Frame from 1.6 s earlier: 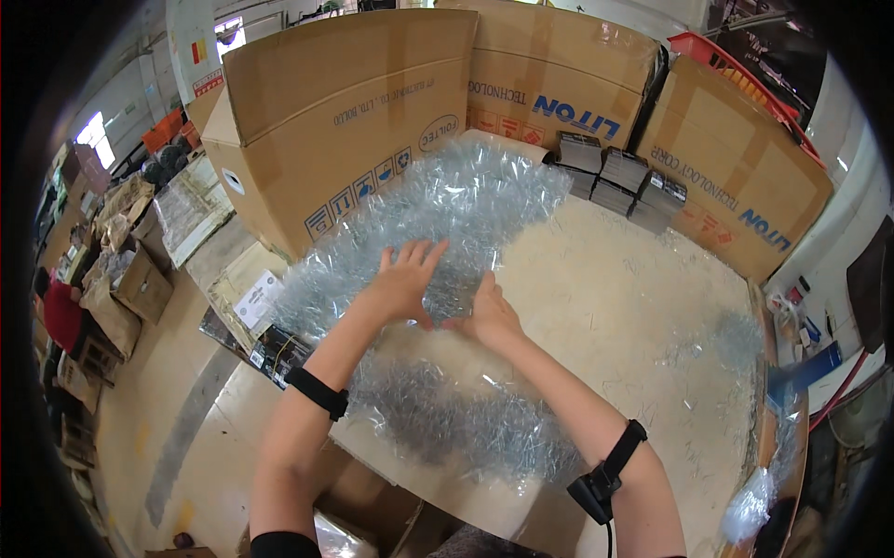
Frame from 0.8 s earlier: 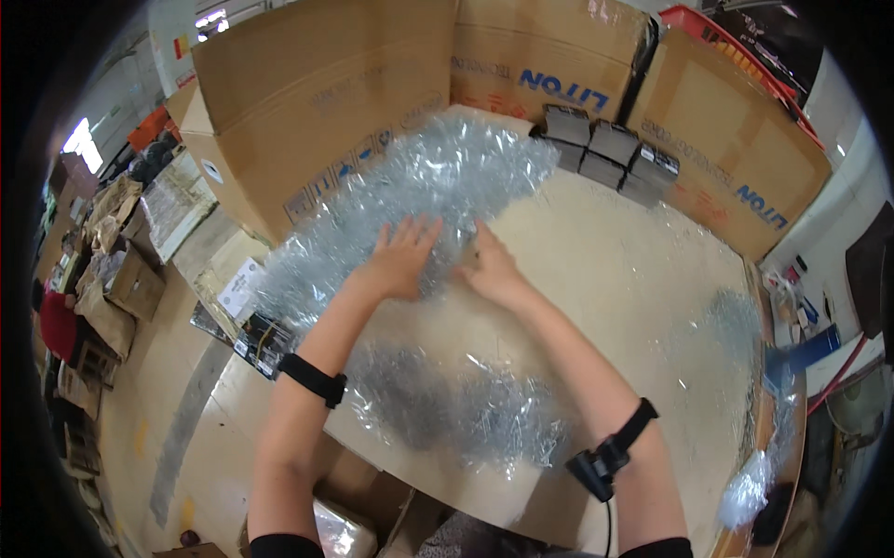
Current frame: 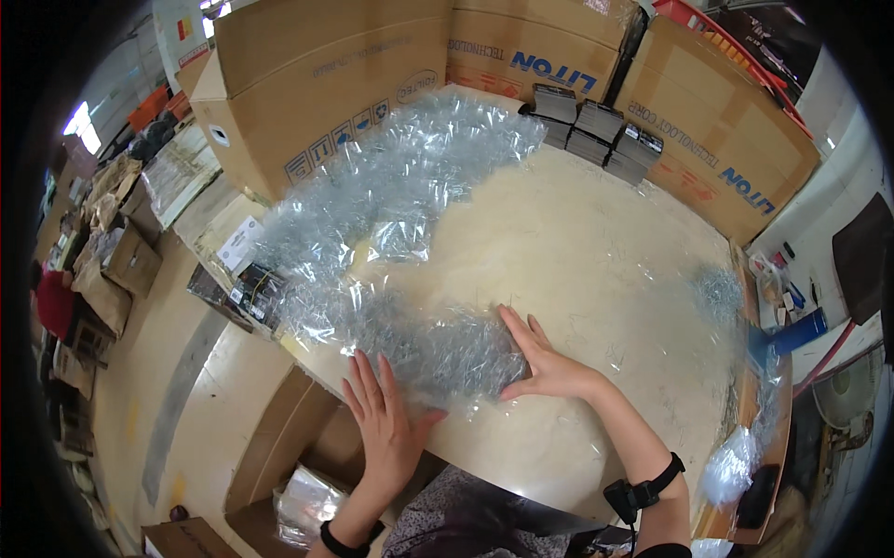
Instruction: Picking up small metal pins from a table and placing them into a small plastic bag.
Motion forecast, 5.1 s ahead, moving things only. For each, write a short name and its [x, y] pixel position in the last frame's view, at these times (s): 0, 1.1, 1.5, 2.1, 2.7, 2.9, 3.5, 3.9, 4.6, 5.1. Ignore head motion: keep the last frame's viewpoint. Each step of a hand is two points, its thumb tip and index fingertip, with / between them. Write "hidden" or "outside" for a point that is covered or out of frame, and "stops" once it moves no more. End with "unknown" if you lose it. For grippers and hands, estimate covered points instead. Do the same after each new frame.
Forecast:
bunch of clear bags filled with pins: [472, 356] [482, 355] [496, 365] [499, 363] [494, 360] [500, 359] [515, 355] [596, 284] [577, 146] [559, 153]
left hand: [435, 413]/[381, 355] [449, 378]/[461, 346] [469, 373]/[478, 352] [460, 314]/[447, 310] [485, 338]/[481, 328] [483, 336]/[471, 326] [505, 320]/[492, 310] [548, 236]/[525, 224] [557, 194]/[550, 183] [553, 192]/[550, 172]
right hand: [500, 401]/[503, 308] [499, 398]/[496, 313] [502, 403]/[492, 352] [504, 400]/[501, 356] [496, 397]/[495, 337] [498, 394]/[490, 331] [508, 379]/[500, 335] [593, 308]/[602, 264] [572, 160]/[588, 138] [550, 173]/[591, 136]

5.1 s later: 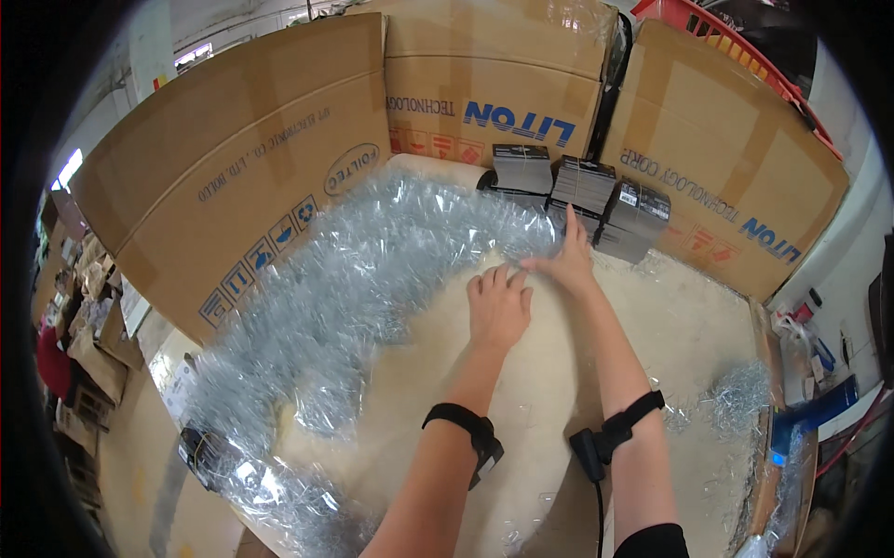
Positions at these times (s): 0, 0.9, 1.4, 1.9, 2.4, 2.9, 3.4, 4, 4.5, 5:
bunch of clear bags filled with pins: [296, 505] [327, 517] [298, 508] [310, 510] [357, 503] [499, 309] [508, 276] [508, 292] [499, 273] [491, 288]
left hand: [527, 293]/[521, 265] outside/[307, 547] [228, 479]/[198, 460] [260, 479]/[261, 476] [316, 467]/[323, 463] [498, 269]/[496, 269] [489, 326]/[490, 265] [487, 326]/[510, 276] [484, 333]/[530, 315] [496, 348]/[532, 342]
right hand: [523, 264]/[573, 204] [398, 541]/[371, 476] [359, 547]/[329, 466] [356, 545]/[322, 461] [381, 522]/[356, 440] [492, 349]/[539, 274] [491, 315]/[550, 257] [517, 235]/[539, 235] [534, 239]/[548, 232] [688, 317]/[696, 315]

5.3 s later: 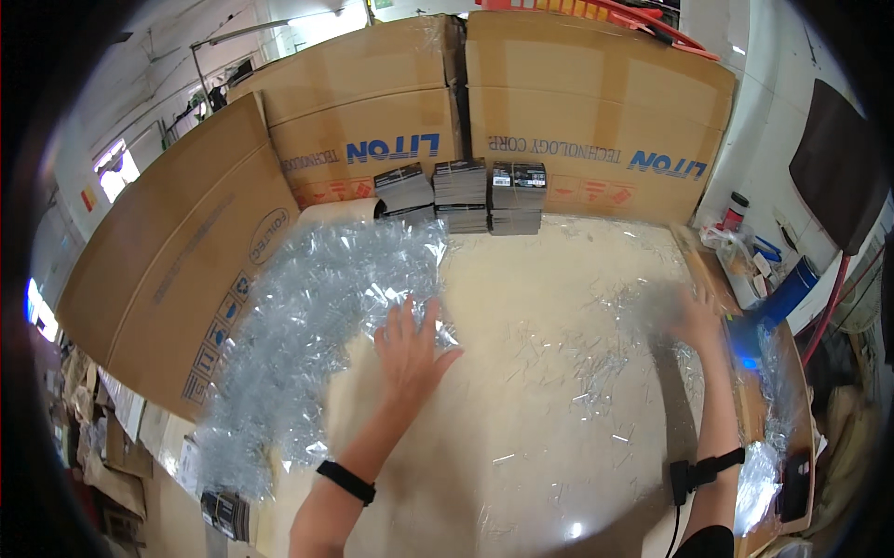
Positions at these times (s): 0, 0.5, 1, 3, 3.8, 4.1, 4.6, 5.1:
clump of small metal pins: [665, 308] [682, 321] [613, 415] [679, 349] [654, 338] [631, 333] [617, 385] [657, 335]
left hand: [451, 352]/[433, 303] [393, 315]/[371, 279] [586, 441]/[587, 384] [611, 312]/[604, 297] [588, 275]/[576, 269] [557, 272]/[545, 261] [594, 391]/[604, 357] [627, 327]/[625, 311]
right hand: [663, 325]/[680, 289] [717, 294]/[719, 298] [639, 391]/[640, 394] [717, 341]/[717, 324] [710, 316]/[712, 296] [724, 303]/[727, 293] [622, 386]/[626, 352] [651, 329]/[646, 319]

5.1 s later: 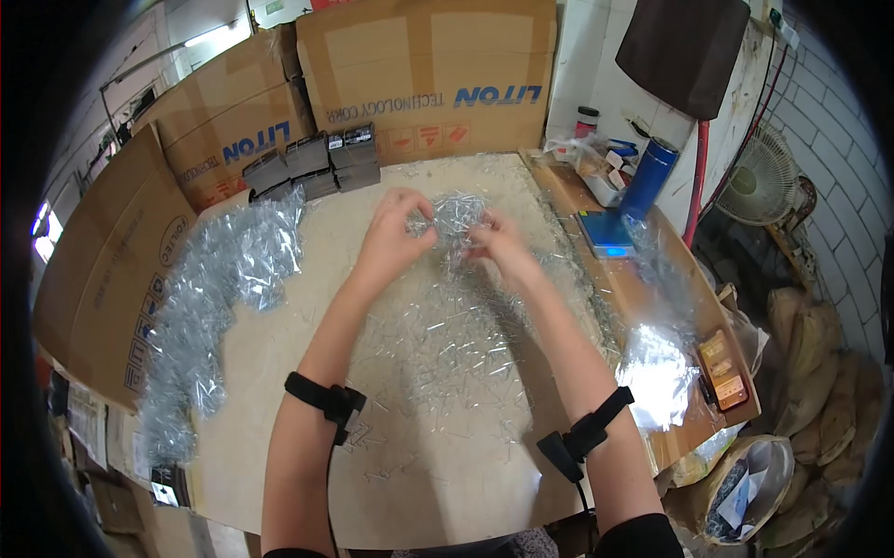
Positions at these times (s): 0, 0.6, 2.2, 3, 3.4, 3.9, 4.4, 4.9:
clump of small metal pins: [457, 223] [446, 225] [462, 325] stops
left hand: [427, 224]/[421, 210] [409, 203]/[400, 195] [438, 494]/[419, 471] outside/[473, 555] outside/[456, 555] outside outside/[450, 556] outside
right hand: [463, 224]/[462, 220] [477, 187]/[478, 189] [543, 444]/[542, 417] outside/[489, 548] outside outside [497, 541]/[511, 535] [463, 524]/[451, 502]

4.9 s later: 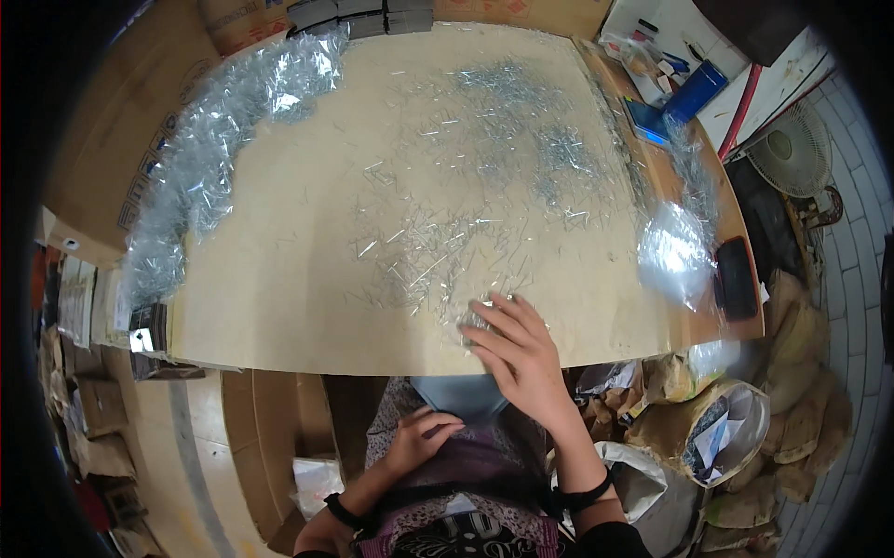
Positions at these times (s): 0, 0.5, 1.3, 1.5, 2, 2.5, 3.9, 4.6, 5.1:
small clear plastic bag: [468, 427] [468, 432] [467, 440] [468, 436] [473, 433] [479, 430] [465, 441] [459, 393] [421, 336]
left hand: [456, 428]/[456, 420] [457, 431]/[457, 423] [459, 437]/[458, 429] [461, 440]/[462, 432] [461, 435]/[460, 428] [463, 443]/[464, 436] [448, 429]/[455, 420] [442, 402]/[445, 375] [415, 352]/[408, 329]
right hand: [476, 356]/[469, 325] [439, 377]/[448, 345] [446, 405]/[461, 339] [455, 402]/[484, 335] [428, 393]/[434, 331] [504, 423]/[507, 406] [486, 442]/[483, 437] [479, 395]/[480, 357] [556, 247]/[556, 215]

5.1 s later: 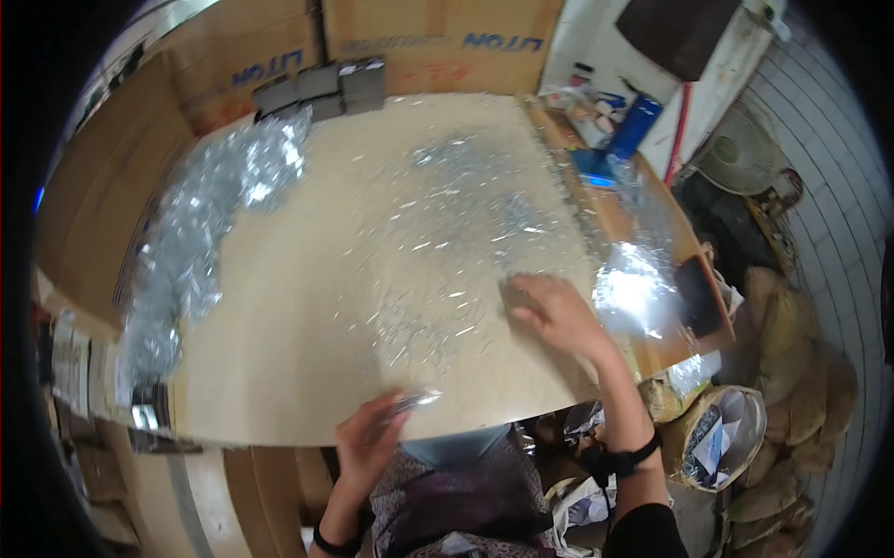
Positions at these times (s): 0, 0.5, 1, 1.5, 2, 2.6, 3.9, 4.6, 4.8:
small clear plastic bag: [408, 405] [205, 396] [172, 379] [166, 389] stops
small clear plastic bag: hidden hidden hidden hidden hidden [633, 324] [528, 407] [476, 492] [470, 480]
left hand: [404, 418]/[395, 399] [202, 405]/[191, 397] [177, 392]/[168, 388] [190, 398]/[170, 384] [173, 399]/[157, 389] [185, 401]/[184, 412] [248, 385]/[224, 369] [472, 475]/[459, 456] [453, 474]/[446, 466]
right hand: [520, 308]/[517, 279] [596, 209]/[589, 184] [589, 202]/[583, 181] [561, 284]/[552, 254] [638, 319]/[640, 308] [610, 353]/[615, 337] [503, 403]/[500, 414] [478, 467]/[481, 468] [481, 473]/[486, 470]

